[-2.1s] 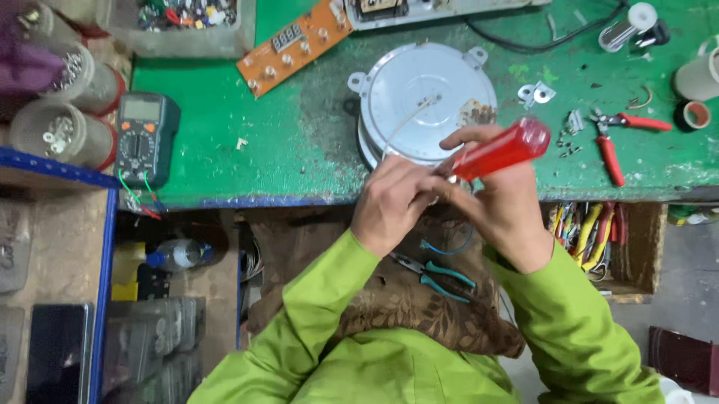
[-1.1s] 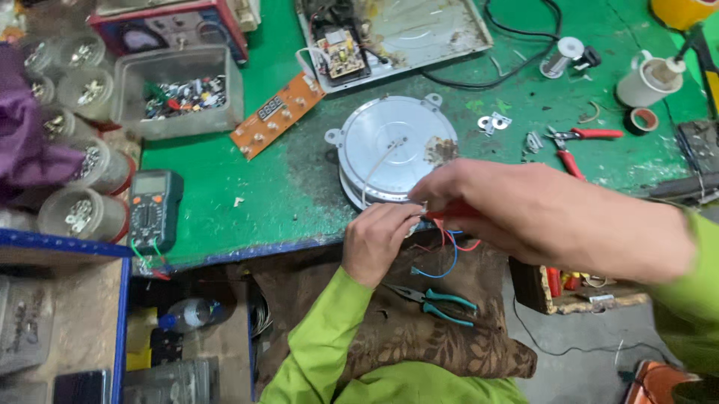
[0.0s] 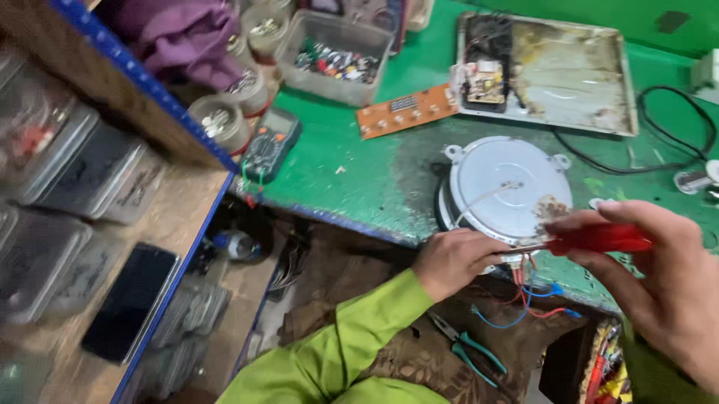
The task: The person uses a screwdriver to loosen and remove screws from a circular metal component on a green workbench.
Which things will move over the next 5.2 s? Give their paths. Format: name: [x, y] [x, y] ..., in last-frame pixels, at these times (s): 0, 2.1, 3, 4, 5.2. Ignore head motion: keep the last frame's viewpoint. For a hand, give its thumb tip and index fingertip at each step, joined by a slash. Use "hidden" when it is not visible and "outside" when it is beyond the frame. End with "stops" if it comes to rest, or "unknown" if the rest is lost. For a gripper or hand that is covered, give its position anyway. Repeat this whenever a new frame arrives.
red-handled screwdriver: [573, 241] [590, 234] [584, 243] [639, 335] [688, 352]
left hand: [499, 257]/[504, 247] [457, 237]/[469, 224] [394, 202]/[396, 201] [465, 251]/[471, 243] [491, 267]/[497, 269]
right hand: [576, 266]/[602, 210] [586, 218]/[585, 199] [575, 223]/[643, 203] [699, 375]/[708, 349] outside

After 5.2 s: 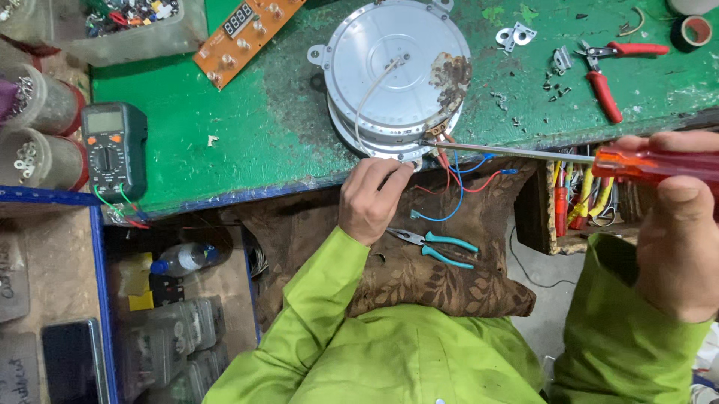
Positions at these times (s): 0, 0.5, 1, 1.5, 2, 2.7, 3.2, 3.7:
red-handled screwdriver: [607, 162] [557, 124] [547, 127] [545, 132] [548, 129] [543, 125] [550, 124] [548, 123]
right hand: [675, 178]/[661, 139] [588, 122]/[586, 97] [580, 122]/[577, 100] [579, 130]/[576, 105] [583, 126]/[581, 102] [573, 123]/[572, 98] [585, 120]/[584, 94] [580, 118]/[576, 95]

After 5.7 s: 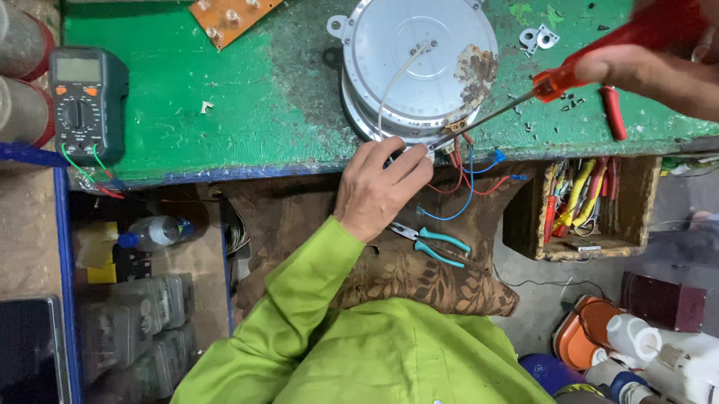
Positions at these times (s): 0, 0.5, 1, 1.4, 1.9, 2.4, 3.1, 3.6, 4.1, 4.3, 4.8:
red-handled screwdriver: [562, 79] [568, 72] [582, 73] [582, 81] [598, 78] [594, 78] [595, 65] [593, 73] [588, 45] [587, 53] [578, 61]
left hand: [419, 156]/[425, 163] [424, 155]/[424, 167] [425, 150]/[426, 164] [418, 152]/[426, 161] [416, 155]/[429, 164] [423, 162]/[427, 162] [433, 164]/[426, 160] stops
right hand: [622, 32]/[622, 30] [589, 57]/[577, 38] [619, 57]/[599, 53] [622, 66]/[601, 40] [643, 57]/outside [606, 55]/outside [609, 56]/outside [602, 31]/outside [590, 41]/outside [592, 44]/outside [596, 67]/outside

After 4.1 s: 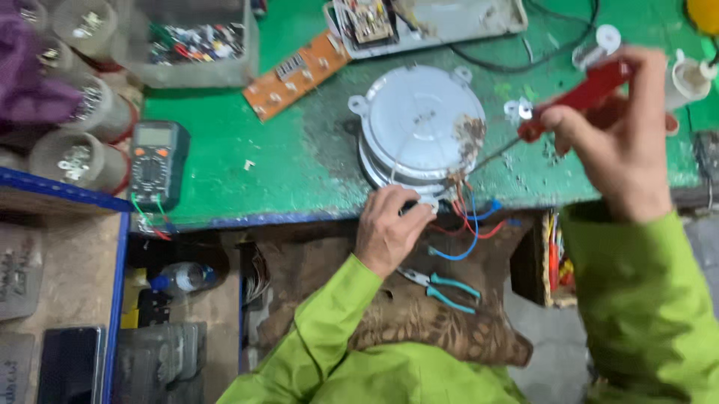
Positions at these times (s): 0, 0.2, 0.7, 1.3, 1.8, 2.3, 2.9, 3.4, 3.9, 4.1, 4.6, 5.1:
red-handled screwdriver: [541, 121] [540, 127] [533, 132] [519, 124] [528, 136] [524, 132] [515, 116] [513, 134] [496, 132] [462, 130] [450, 140] [422, 151]
left hand: [434, 211]/[424, 212] [433, 211]/[425, 210] [437, 213]/[433, 210] [433, 213]/[424, 212] [433, 213]/[424, 213] [433, 212]/[424, 213] [432, 213]/[424, 212] [422, 209]/[427, 208] [444, 186]/[453, 160] [448, 185]/[454, 170] [432, 186]/[438, 173] [432, 218]/[427, 213]
right hand: [543, 118]/[595, 77] [542, 121]/[602, 65] [547, 136]/[587, 73] [540, 123]/[561, 65] [535, 135]/[589, 74] [516, 125]/[585, 58] [509, 118]/[565, 59] [522, 128]/[565, 72] [485, 113]/[538, 84] [444, 136]/[474, 110] [420, 159]/[444, 80] [413, 170]/[408, 121]

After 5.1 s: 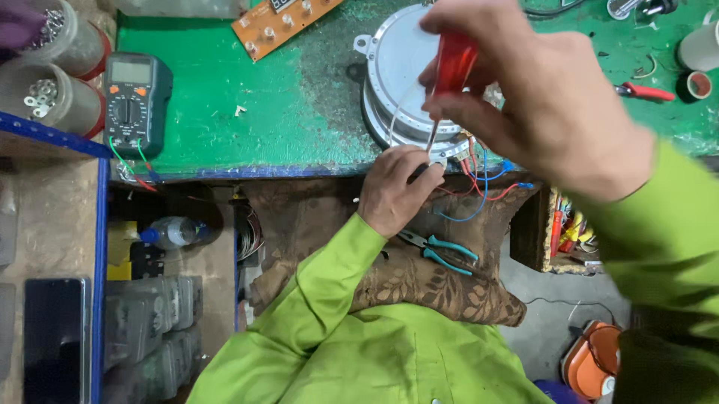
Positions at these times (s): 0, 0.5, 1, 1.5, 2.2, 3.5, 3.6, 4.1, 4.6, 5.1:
red-handled screwdriver: [445, 88] [449, 87] [457, 95] [485, 80] [473, 82] [498, 79] [499, 92] [563, 82] [564, 89] [568, 77]
left hand: [441, 175]/[437, 168] [435, 168]/[438, 171] [437, 169]/[438, 171] [439, 166]/[436, 169] [441, 171]/[438, 169] [442, 169]/[437, 170] [445, 169]/[438, 166] [479, 143]/[482, 126] [477, 143]/[481, 128] [447, 178]/[462, 112]
right hand: [432, 113]/[433, 48] [441, 109]/[442, 52] [456, 116]/[445, 57] [477, 89]/[488, 17] [470, 107]/[470, 48] [466, 99]/[510, 19] [475, 94]/[538, 17] [569, 56]/[615, 32] [567, 68]/[621, 42] [590, 72]/[591, 40]

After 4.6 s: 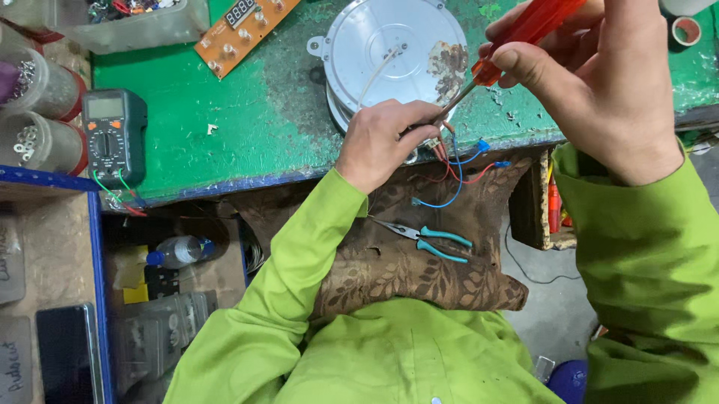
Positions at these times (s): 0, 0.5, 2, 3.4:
red-handled screwdriver: [492, 65] [498, 53] [490, 87] [491, 113]
round metal heating plate with wires: [395, 62] [395, 62] [392, 62] [397, 80]
left hand: [436, 130]/[439, 115] [415, 169]/[415, 101] [329, 94]/[313, 23] [341, 117]/[323, 49]
right hand: [491, 43]/[538, 9] [516, 44]/[513, 11] [449, 96]/[465, 51] [449, 112]/[471, 69]

